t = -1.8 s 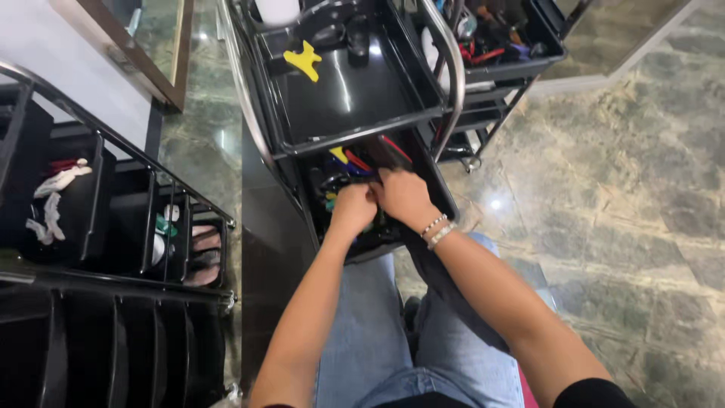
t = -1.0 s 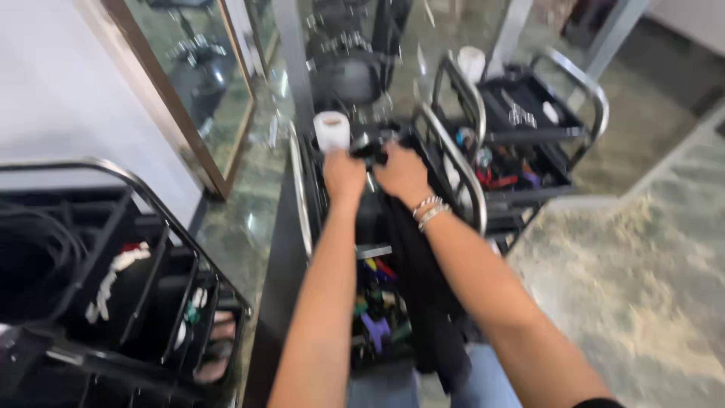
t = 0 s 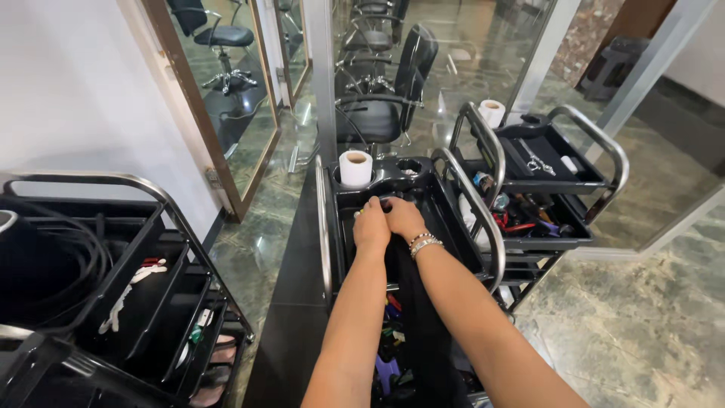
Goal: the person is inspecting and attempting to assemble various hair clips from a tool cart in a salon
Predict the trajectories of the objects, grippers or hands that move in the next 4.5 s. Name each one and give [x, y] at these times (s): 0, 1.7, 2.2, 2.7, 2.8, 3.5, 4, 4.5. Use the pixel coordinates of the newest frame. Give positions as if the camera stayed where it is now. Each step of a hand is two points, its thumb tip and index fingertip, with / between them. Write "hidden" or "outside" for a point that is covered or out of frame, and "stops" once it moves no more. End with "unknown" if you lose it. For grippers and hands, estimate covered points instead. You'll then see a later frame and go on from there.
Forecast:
yellow butterfly hair clip: hidden [488, 331] [482, 330] [501, 316] [482, 314] [429, 317] [438, 329] [428, 327]
black cloth: [419, 312] [450, 359] [468, 353] [479, 335] [479, 345] [456, 358] [474, 356] [467, 355]
right hand: [368, 214]/[376, 210] [508, 338]/[511, 344] [498, 337]/[510, 345] [508, 327]/[522, 339] [496, 324]/[510, 335] [453, 332]/[456, 315] [450, 339]/[465, 344] [463, 340]/[471, 326]

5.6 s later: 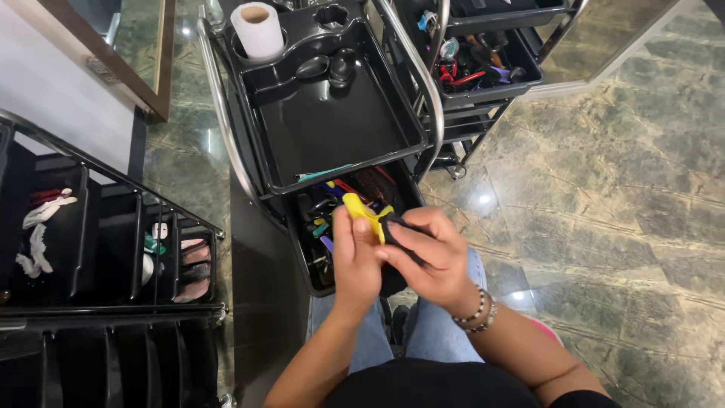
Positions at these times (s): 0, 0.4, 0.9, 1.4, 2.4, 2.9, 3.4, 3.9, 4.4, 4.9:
yellow butterfly hair clip: [367, 215] [377, 220] [344, 217] [353, 209] [359, 217] [322, 215] [360, 211] [356, 205] [341, 221] [344, 231]
black cloth: [397, 255] [398, 260] [386, 262] [373, 248] [377, 246] [369, 270] [381, 260] [380, 270] [364, 261] [374, 262]
left hand: [358, 226]/[375, 224] [359, 236]/[374, 230] [320, 214]/[365, 204] [320, 209]/[378, 186] [321, 217]/[381, 199] [296, 198]/[340, 207] [351, 206]/[357, 192] [331, 195]/[348, 184] [320, 203]/[338, 193] [307, 201]/[346, 224]
right hand: [386, 251]/[394, 238] [396, 229]/[404, 231] [389, 241]/[385, 229] [367, 265]/[351, 233] [369, 264]/[354, 224] [364, 291]/[348, 266] [369, 255]/[359, 216] [369, 248]/[353, 225] [344, 221]/[347, 185] [350, 236]/[355, 223]

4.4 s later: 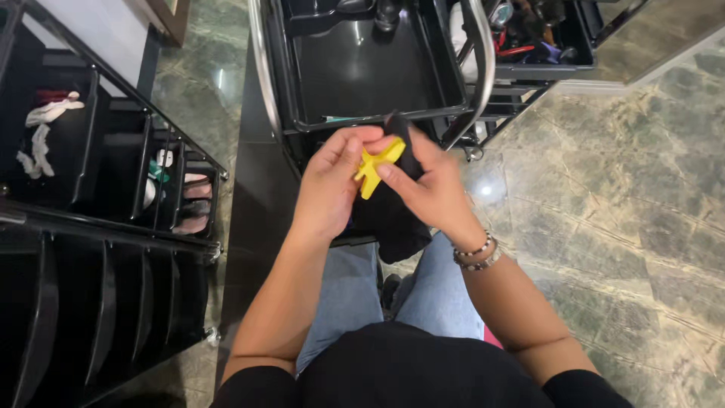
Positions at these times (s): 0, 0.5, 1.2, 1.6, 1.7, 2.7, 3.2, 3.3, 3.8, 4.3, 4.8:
yellow butterfly hair clip: [377, 165] [375, 179] [373, 164] [329, 167] [337, 167] [357, 167] [354, 172] [352, 173] [325, 165] [359, 174] [384, 161]
black cloth: [395, 211] [402, 215] [393, 203] [404, 208] [415, 201] [372, 180] [377, 178] [374, 177] [363, 208] [396, 186] [422, 209]
left hand: [357, 143]/[376, 136] [343, 139]/[376, 173] [336, 129]/[369, 167] [285, 124]/[329, 166] [300, 123]/[335, 166] [328, 128]/[343, 167] [318, 137]/[342, 177] [315, 139]/[340, 177] [295, 140]/[311, 163] [322, 144]/[361, 171] [344, 146]/[380, 154]
right hand: [382, 165]/[393, 127] [381, 184]/[390, 171] [375, 204]/[362, 172] [439, 169]/[438, 173] [457, 145]/[450, 161] [364, 228]/[353, 185] [371, 197]/[363, 159] [368, 192]/[360, 153] [372, 205]/[356, 174] [373, 206]/[383, 204] [403, 174]/[402, 182]

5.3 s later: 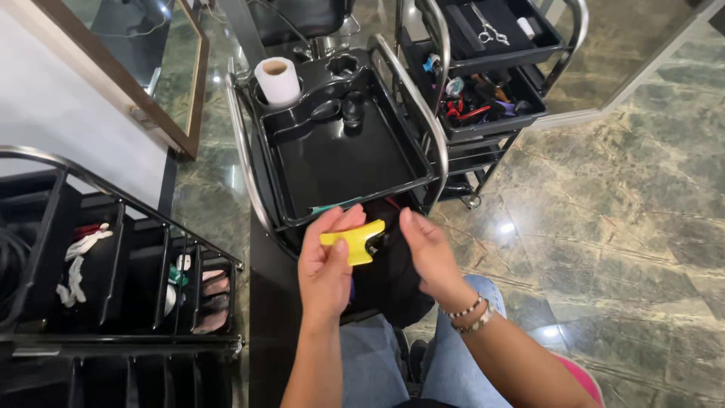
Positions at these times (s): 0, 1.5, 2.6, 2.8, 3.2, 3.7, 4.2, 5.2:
yellow butterfly hair clip: [355, 241] [444, 301] [335, 275] [320, 280] [326, 277] [339, 266] [337, 267] [333, 268]
black cloth: [392, 278] [403, 282] [387, 296] [402, 291] [406, 292] [405, 291] [379, 283] [381, 250]
left hand: [348, 247]/[342, 217] [441, 314]/[439, 298] [333, 279]/[334, 267] [316, 283]/[313, 270] [320, 279]/[310, 260] [331, 270]/[327, 247] [349, 210]/[353, 206] [329, 147]/[327, 120]
right hand: [397, 227]/[388, 235] [460, 289]/[464, 280] [376, 278]/[380, 270] [352, 286]/[356, 278] [361, 285]/[364, 272] [370, 276]/[364, 263] [353, 206]/[343, 192] [325, 151]/[326, 134]

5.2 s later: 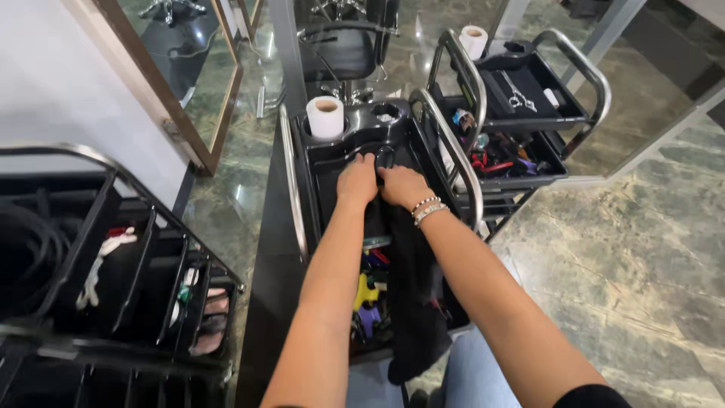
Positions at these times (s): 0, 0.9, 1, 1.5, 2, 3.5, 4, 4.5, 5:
black cloth: [413, 289] [426, 326] [425, 332] [437, 337] [439, 324] [437, 289] [432, 289] [428, 280] [436, 305]
black oval ear cover: hidden [377, 252] [383, 266] [388, 304] [405, 302] [421, 300] hidden hidden hidden
left hand: [376, 185]/[376, 160] [383, 249]/[374, 257] [390, 269]/[378, 272] [384, 294]/[390, 279] [433, 309]/[426, 301] [399, 275]/[431, 245] [395, 282]/[421, 254] [410, 289]/[409, 271] [415, 291]/[437, 279]
right hand: [371, 188]/[372, 173] [446, 260]/[443, 261] [445, 277]/[448, 281] [445, 299]/[450, 293] [457, 294]/[473, 299] [421, 351]/[440, 287] [436, 365]/[425, 296] [430, 343]/[430, 286] [430, 343]/[422, 354]

